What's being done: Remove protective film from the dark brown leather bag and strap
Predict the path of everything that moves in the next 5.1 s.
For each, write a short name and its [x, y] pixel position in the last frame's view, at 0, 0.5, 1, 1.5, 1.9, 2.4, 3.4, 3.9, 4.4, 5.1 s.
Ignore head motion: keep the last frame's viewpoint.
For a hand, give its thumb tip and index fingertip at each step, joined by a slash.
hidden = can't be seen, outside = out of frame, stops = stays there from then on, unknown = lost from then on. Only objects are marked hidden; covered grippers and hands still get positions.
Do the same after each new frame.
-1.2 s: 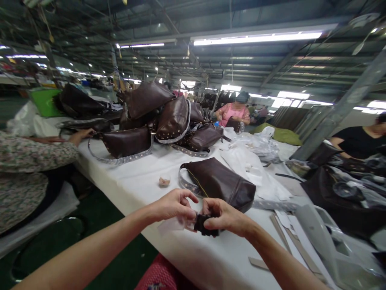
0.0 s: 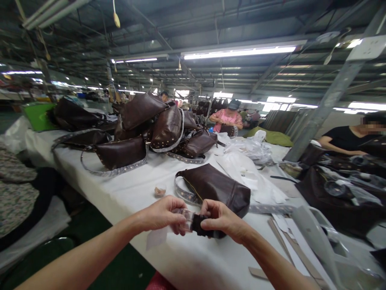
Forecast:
dark brown leather bag with studded strap: [214, 189] [216, 189] [218, 190] [217, 193] [220, 192] [222, 192] [223, 189] [223, 187] [224, 188] [223, 191]
translucent plastic film sleeve: [166, 230] [170, 236] [168, 234] [165, 248] [168, 251] [176, 248] [177, 252] [175, 246] [171, 259] [162, 250]
left hand: [184, 225]/[188, 221] [193, 225]/[193, 213] [192, 227]/[196, 225] [196, 233]/[194, 231] [196, 242]/[197, 249] [205, 238]/[201, 254] [207, 235]/[201, 231] [198, 226]/[195, 231] [200, 225]/[200, 240] [194, 234]/[194, 222]
right hand: [200, 228]/[206, 217] [204, 226]/[207, 215] [203, 227]/[205, 216] [207, 244]/[206, 221] [211, 244]/[203, 228] [209, 239]/[203, 229] [203, 234]/[199, 227] [204, 226]/[199, 221] [204, 241]/[198, 223] [201, 240]/[196, 227]

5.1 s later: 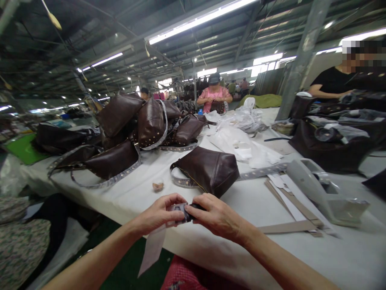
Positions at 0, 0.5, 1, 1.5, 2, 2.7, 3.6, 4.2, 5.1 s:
translucent plastic film sleeve: [156, 239] [170, 232] [171, 248] [168, 256] [176, 239] [176, 243] [191, 263] [195, 277] [203, 262]
left hand: [185, 217]/[186, 206] [182, 218]/[186, 200] [190, 217]/[196, 204] [190, 217]/[185, 191] [182, 219]/[189, 211] [188, 235]/[190, 235] [198, 261]/[201, 261] [204, 257]/[214, 261] [202, 246]/[206, 257]
right hand: [192, 220]/[187, 210] [192, 214]/[187, 205] [194, 211]/[191, 211] [193, 213]/[190, 213] [200, 229]/[194, 226] [194, 233]/[190, 238] [214, 242]/[212, 243] [217, 242]/[216, 249] [210, 242]/[212, 249]

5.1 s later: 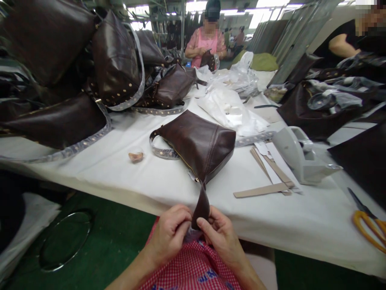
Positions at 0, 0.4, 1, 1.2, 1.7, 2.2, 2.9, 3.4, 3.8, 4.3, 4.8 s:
dark brown leather bag with studded strap: [197, 145] [196, 146] [197, 146] [197, 146] [200, 144] [198, 143] [196, 142] [193, 140] [191, 142] [193, 135] [199, 133]
translucent plastic film sleeve: [189, 237] [183, 237] [173, 259] [176, 254] [180, 247] [190, 224] [199, 214] [193, 215] [193, 214] [227, 189] [239, 188]
left hand: [188, 221]/[192, 231] [185, 223]/[190, 225] [188, 240]/[190, 229] [191, 243]/[192, 224] [189, 249]/[194, 230] [191, 244]/[194, 229] [200, 240]/[200, 228] [195, 227]/[196, 229] [192, 229]/[198, 226] unknown
right hand: [198, 218]/[198, 221] [194, 215]/[195, 220] [193, 241]/[193, 241] [195, 235]/[197, 242] [207, 224]/[202, 231] [213, 203]/[211, 211] [212, 180]/[212, 187] [208, 177]/[211, 183] [200, 181]/[194, 191] [221, 162]/[222, 163] [234, 153]/[235, 158]

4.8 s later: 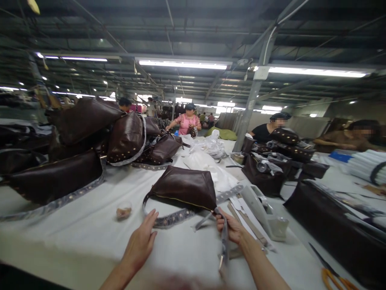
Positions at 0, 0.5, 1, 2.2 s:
dark brown leather bag with studded strap: [185, 188] [182, 192] [184, 184] [178, 195]
left hand: [152, 233]/[157, 215] [162, 230]/[161, 233] [157, 198]/[155, 201] [220, 192]/[219, 175]
right hand: [215, 209]/[216, 214] [211, 213]/[208, 206] [193, 204]/[188, 200] [229, 160]/[230, 164]

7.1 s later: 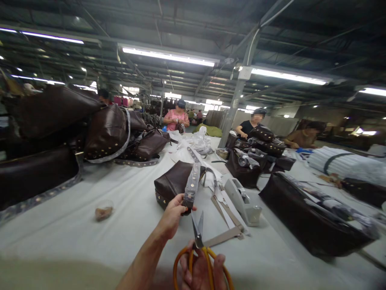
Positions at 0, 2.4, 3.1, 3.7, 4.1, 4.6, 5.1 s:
dark brown leather bag with studded strap: [177, 185] [180, 189] [178, 187] [175, 182] [177, 180] stops
orange-handled scissors: [200, 251] [294, 257] [287, 250] stops
left hand: [188, 210]/[192, 200] [194, 214]/[194, 204] [190, 225]/[197, 217] [193, 205]/[194, 209] [191, 202]/[194, 199] [186, 197]/[191, 193] [186, 199]/[192, 195]
right hand: [220, 256]/[190, 249] [287, 255]/[294, 261] [204, 196]/[200, 197] [199, 200]/[195, 197] [201, 196]/[197, 194] [191, 197]/[187, 195] [193, 199]/[189, 196]

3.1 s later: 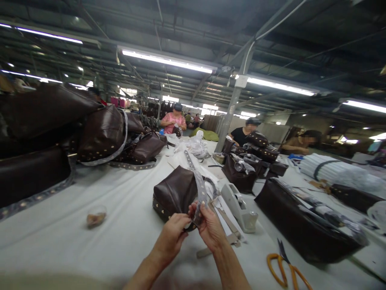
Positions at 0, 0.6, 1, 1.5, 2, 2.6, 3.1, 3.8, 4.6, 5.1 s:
dark brown leather bag with studded strap: [176, 193] [173, 187] [175, 185] [174, 181] [176, 182] [175, 181] [177, 183] [175, 184] [173, 187] [181, 195]
left hand: [188, 232]/[194, 224] [191, 211]/[191, 216] [189, 208]/[192, 205] [184, 202]/[189, 199] [184, 205]/[190, 201] [183, 201]/[190, 199] [181, 206]/[187, 204] [175, 210]/[173, 214] unknown
right hand: [202, 202]/[198, 203] [197, 206]/[192, 202] [200, 202]/[195, 200] [189, 203]/[184, 201] [190, 204]/[187, 201] [187, 203]/[183, 211] [189, 202]/[188, 209] [194, 201]/[188, 202] [300, 138]/[298, 138] outside

